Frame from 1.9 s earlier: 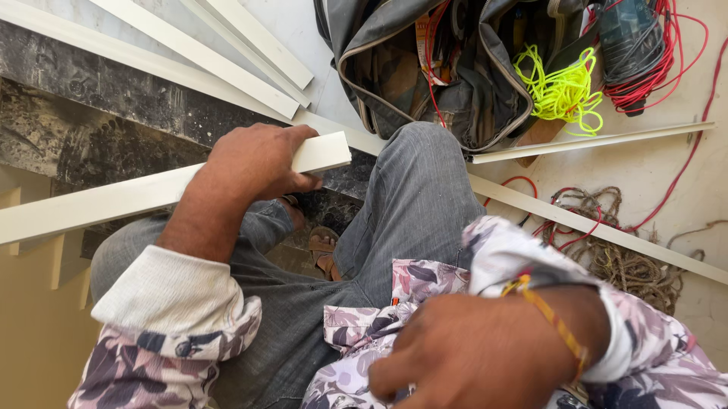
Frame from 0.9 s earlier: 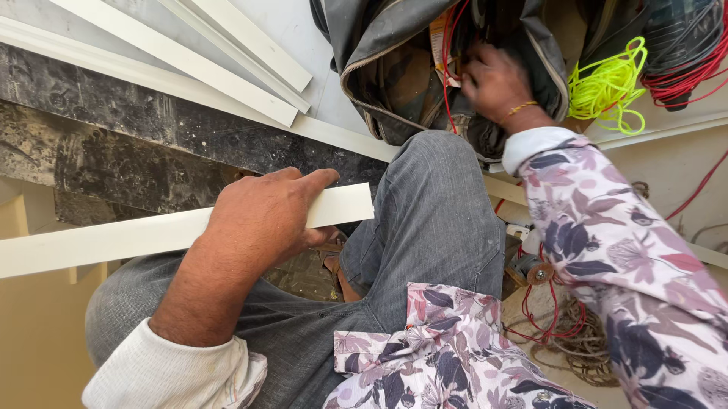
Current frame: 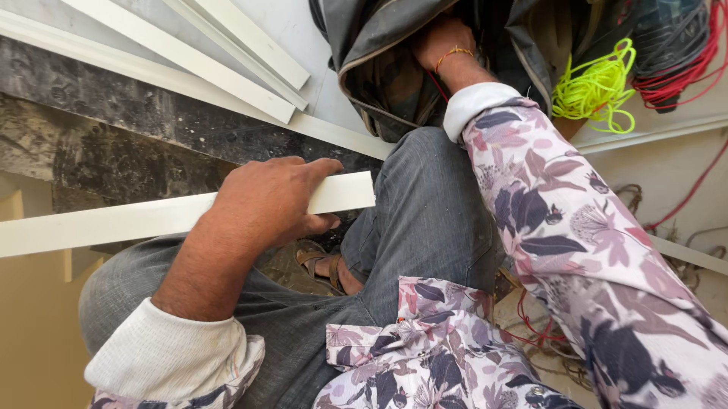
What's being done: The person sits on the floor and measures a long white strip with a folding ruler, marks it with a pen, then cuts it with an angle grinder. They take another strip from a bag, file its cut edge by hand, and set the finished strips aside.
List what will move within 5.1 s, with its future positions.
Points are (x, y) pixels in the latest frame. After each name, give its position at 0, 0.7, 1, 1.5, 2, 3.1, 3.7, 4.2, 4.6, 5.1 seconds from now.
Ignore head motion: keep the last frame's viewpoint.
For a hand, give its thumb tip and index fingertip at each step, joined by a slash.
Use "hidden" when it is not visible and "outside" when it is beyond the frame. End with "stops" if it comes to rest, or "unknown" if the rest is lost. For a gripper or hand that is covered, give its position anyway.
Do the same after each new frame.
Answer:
long white strip: (171, 215) (180, 211) (175, 214) (194, 212) (183, 220) (194, 212) (142, 236) (130, 259) (141, 244) (148, 241)
grey tool bag: (449, 62) (444, 67) (457, 67) (453, 73) (452, 70) (451, 70) (447, 79) (495, 76) (455, 63) (435, 49)
left hand: (332, 226)/(335, 165) (332, 230)/(340, 167) (328, 231)/(336, 170) (337, 238)/(349, 179) (338, 246)/(351, 182) (348, 249)/(365, 186) (304, 202)/(287, 142) (290, 224)/(273, 160) (300, 217)/(285, 150) (292, 228)/(289, 155)
right hand: (391, 40)/(413, 21) (452, 40)/(443, 14) (478, 46)/(500, 15) (454, 60)/(476, 38) (440, 70)/(470, 52) (439, 104)/(472, 53) (354, 99)/(372, 78) (598, 80)/(621, 71) (453, 43)/(459, 33) (359, 25)/(367, 29)

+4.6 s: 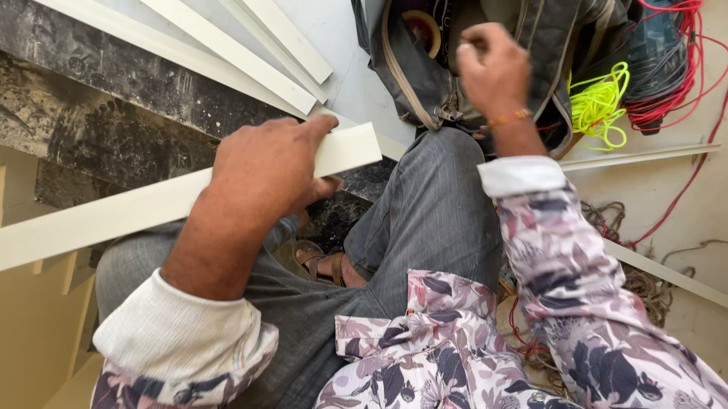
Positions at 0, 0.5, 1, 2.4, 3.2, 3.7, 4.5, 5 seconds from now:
long white strip: (176, 198) (186, 194) (157, 215) (167, 196) (157, 195) (141, 190) (166, 187) outside
grey tool bag: (483, 62) (466, 58) (457, 48) hidden (485, 41) (482, 29) (479, 65) (479, 65)
blue-handled metal file: hidden hidden hidden hidden hidden hidden (537, 191) (371, 273)
left hand: (335, 189)/(326, 122) (327, 198)/(330, 126) (313, 198)/(296, 113) (330, 211)/(336, 153) (336, 214)/(343, 158) (338, 212)/(346, 160) (359, 198)/(342, 135) (202, 290)/(151, 299)
right hand: (480, 47)/(485, 38) (390, 25)/(395, 30) outside unknown

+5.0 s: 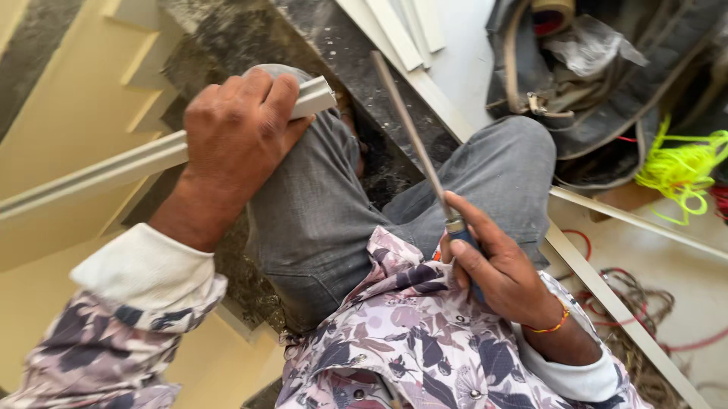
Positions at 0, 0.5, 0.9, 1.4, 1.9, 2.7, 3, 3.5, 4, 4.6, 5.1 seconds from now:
long white strip: (165, 152) (159, 184) (163, 178) (155, 172) (165, 168) (172, 166) (167, 169) (169, 166) (176, 168) (171, 170) (172, 164)
blue-handled metal file: (432, 180) (360, 179) (343, 146) (335, 135) (346, 146) (332, 105) (334, 119) (350, 149) (349, 149) (384, 170) (359, 142)
left hand: (313, 112)/(288, 87) (298, 113)/(270, 90) (303, 106)/(281, 86) (303, 100)/(277, 82) (300, 106)/(281, 87) (312, 101)/(284, 87) (309, 101)/(279, 90) (312, 103)/(281, 92) (311, 98)/(284, 85) (319, 98)/(287, 76) (321, 95)/(284, 70)
right hand: (465, 248)/(455, 200) (389, 241)/(377, 192) (376, 216)/(366, 169) (367, 201)/(355, 151) (370, 204)/(358, 158) (355, 171)/(351, 121) (358, 186)/(353, 137) (362, 196)/(355, 144) (362, 193)/(355, 142) (403, 229)/(393, 177) (385, 205)/(374, 153)

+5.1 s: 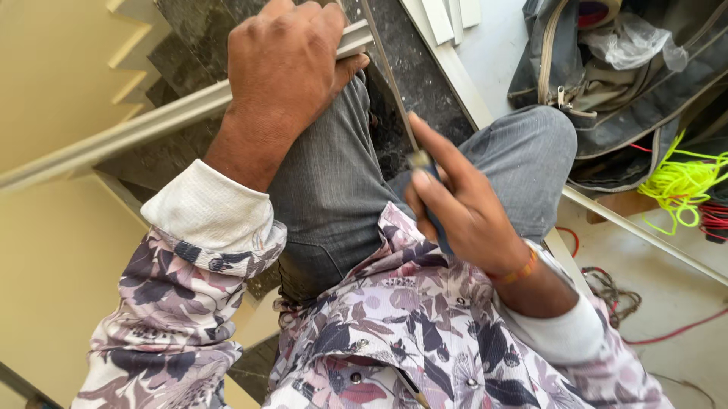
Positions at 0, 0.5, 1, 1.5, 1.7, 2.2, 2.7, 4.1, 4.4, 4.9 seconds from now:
blue-handled metal file: (403, 114) (414, 137) (389, 62) (397, 108) (408, 106) (420, 161) (396, 116) (415, 79) (435, 141) (400, 86)
left hand: (362, 55)/(326, 18) (363, 63)/(329, 26) (360, 59)/(333, 23) (357, 58)/(322, 26) (365, 58)/(332, 22) (363, 54)/(328, 35) (358, 58)/(330, 35) (365, 63)/(335, 41) (359, 63)/(331, 13) (363, 73)/(332, 22)
right hand: (422, 185)/(415, 128) (424, 189)/(414, 127) (408, 147)/(404, 88) (411, 163)/(406, 103) (429, 169)/(423, 112) (439, 216)/(429, 158) (409, 175)/(405, 115) (421, 121)/(416, 80) (447, 194)/(439, 141) (409, 128)/(402, 89)

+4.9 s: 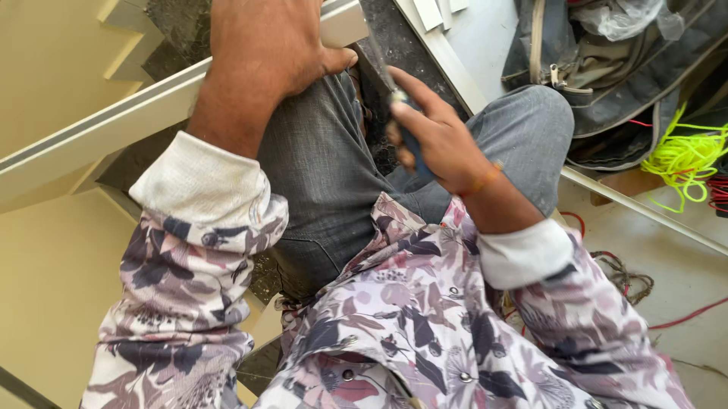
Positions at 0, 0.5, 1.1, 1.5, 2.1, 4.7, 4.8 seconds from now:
long white strip: (171, 102) (174, 65) (170, 95) (173, 86) (167, 90) hidden (212, 69)
blue-handled metal file: (383, 70) (414, 119) (402, 123) (405, 109) (405, 110) (407, 64) (405, 71)
left hand: (346, 61)/(311, 11) (356, 61)/outside (337, 42)/outside (330, 15)/outside outside unknown
right hand: (395, 112)/(387, 74) (428, 172)/(422, 122) (419, 182)/(410, 131) (428, 175)/(417, 123) (418, 155)/(410, 103) (415, 119)/(411, 69) (415, 119)/(413, 68)

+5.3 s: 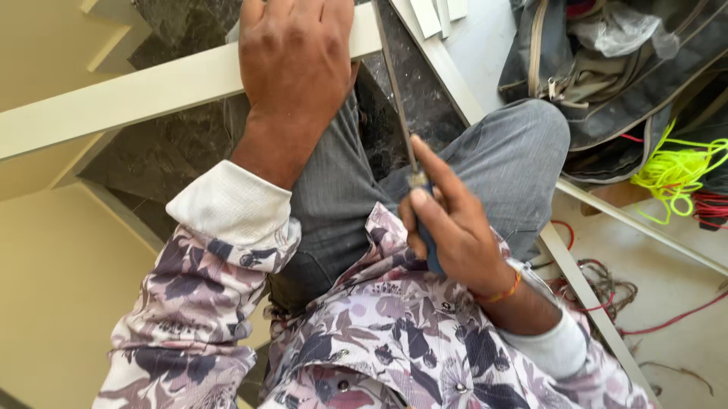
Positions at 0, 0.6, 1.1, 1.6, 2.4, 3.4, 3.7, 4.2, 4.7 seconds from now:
long white strip: (188, 83) (200, 86) (188, 88) (190, 86) (165, 94) (255, 87) (275, 57) (284, 94) (181, 110)
blue-handled metal file: (406, 136) (393, 69) (406, 131) (393, 86) (409, 118) (464, 60) (428, 73) (429, 50) (407, 80)
left hand: (334, 24)/(335, 19) (349, 47)/(336, 18) (355, 42)/(322, 11) (352, 39)/(329, 23) (352, 33)/outside outside outside outside (381, 37)/(350, 6)
right hand: (409, 168)/(406, 109) (394, 99)/(398, 48) (412, 211)/(418, 153) (400, 147)/(400, 94) (409, 134)/(409, 104) (440, 140)/(462, 94) (416, 161)/(440, 111) (420, 117)/(437, 43) (414, 154)/(414, 92)

